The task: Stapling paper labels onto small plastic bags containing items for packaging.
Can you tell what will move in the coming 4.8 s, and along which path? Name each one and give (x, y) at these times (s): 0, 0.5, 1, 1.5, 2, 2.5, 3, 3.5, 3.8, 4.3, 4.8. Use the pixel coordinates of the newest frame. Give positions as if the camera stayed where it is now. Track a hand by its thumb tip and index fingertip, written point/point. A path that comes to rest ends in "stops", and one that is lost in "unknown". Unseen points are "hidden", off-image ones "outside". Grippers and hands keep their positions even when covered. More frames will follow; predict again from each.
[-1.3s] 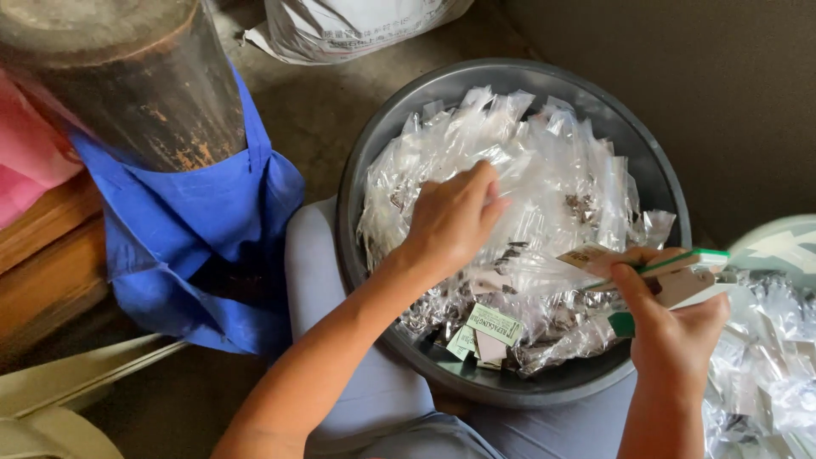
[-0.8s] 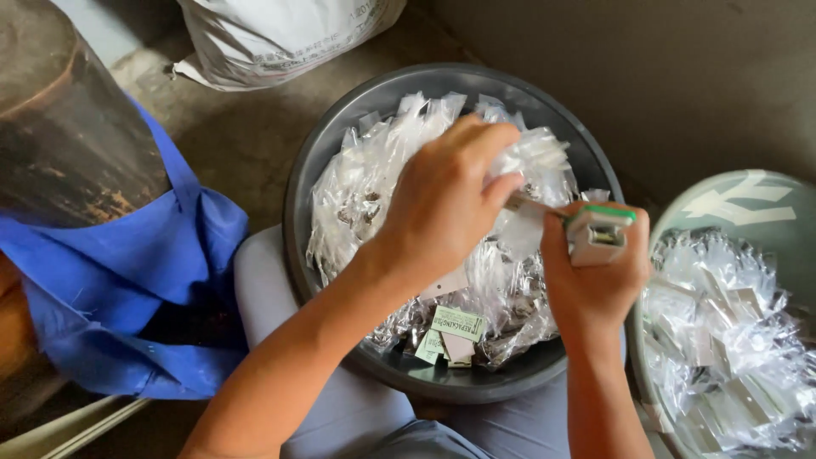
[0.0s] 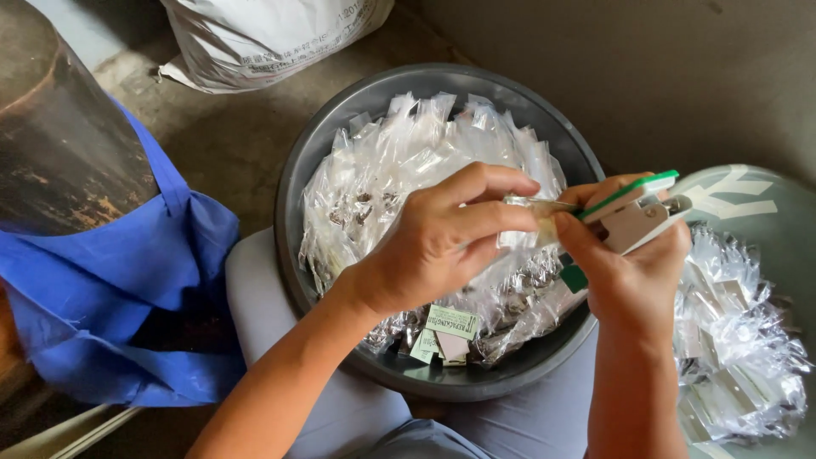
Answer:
green and white stapler: (627, 214) (608, 194) (602, 208) (701, 249) (645, 254) (552, 220) (603, 229) (568, 222) (595, 208) (549, 172) (542, 185)
folded paper label: (542, 217) (528, 221) (501, 207) (650, 199) (577, 222) (520, 208) (554, 219) (495, 204) (483, 202) (488, 221) (485, 225)
small clear plastic bag: (523, 240) (527, 256) (493, 255) (593, 219) (525, 242) (496, 261) (500, 263) (480, 256) (484, 258) (493, 267) (496, 269)
small clear plastic bag: hidden hidden hidden (427, 208) (455, 189) (506, 153) (506, 250) (481, 246) (485, 248) (495, 258) (497, 260)
left hand: (502, 230)/(536, 225) (516, 223)/(507, 227) (477, 220)/(468, 225) (399, 226)/(394, 242) (433, 196)/(425, 200) (522, 193)/(503, 181) (548, 220)/(553, 219) (501, 220)/(503, 178) (500, 211)/(488, 202) (504, 237)/(496, 211) (502, 237)/(489, 228)
right hand: (561, 217)/(583, 206) (617, 164)/(589, 175) (560, 206)/(559, 199) (655, 228)/(693, 241) (595, 242)/(614, 241) (509, 216)/(530, 214) (540, 228)/(572, 212) (515, 226)/(544, 220) (553, 183)/(575, 191) (551, 137)/(543, 171) (548, 146)/(537, 178)

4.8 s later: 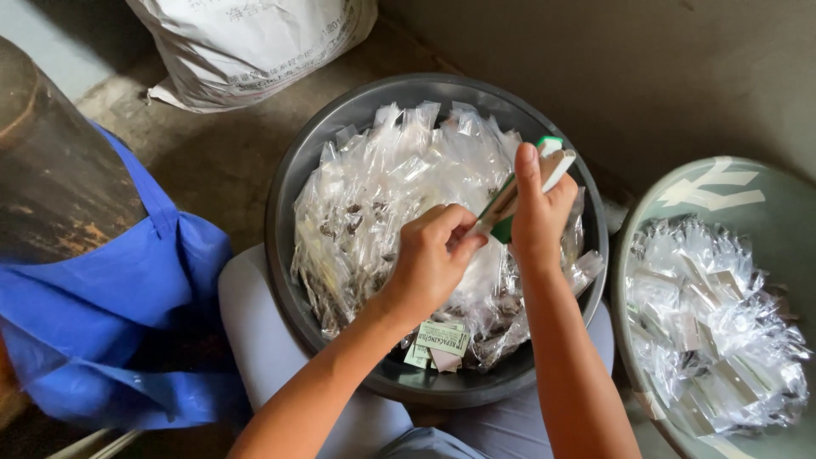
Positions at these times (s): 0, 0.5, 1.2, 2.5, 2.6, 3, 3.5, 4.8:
green and white stapler: (525, 189) (552, 218) (508, 235) hidden hidden (694, 317) (610, 288) (617, 258)
folded paper label: (472, 231) (468, 208) (451, 223) hidden hidden hidden hidden hidden
small clear plastic bag: (485, 274) (463, 262) (463, 275) hidden hidden hidden hidden hidden
small clear plastic bag: (485, 265) (463, 253) (463, 266) hidden hidden hidden hidden hidden
pale green printed paper label: (416, 308) (416, 308) (416, 308) (416, 308) (416, 308) (444, 252) (564, 264) (546, 250)
small clear plastic bag: hidden hidden hidden hidden hidden hidden (465, 235) (512, 305)
left hand: (489, 242)/(475, 234) (456, 223)/(443, 213) (434, 251)/(434, 228) (405, 310)/(429, 298) (401, 307)/(424, 293) (462, 278)/(461, 252) (503, 286)/(471, 266) (532, 268)/(551, 256)
right hand: (528, 150)/(520, 182) (506, 221)/(531, 212) (482, 237)/(499, 228) unknown

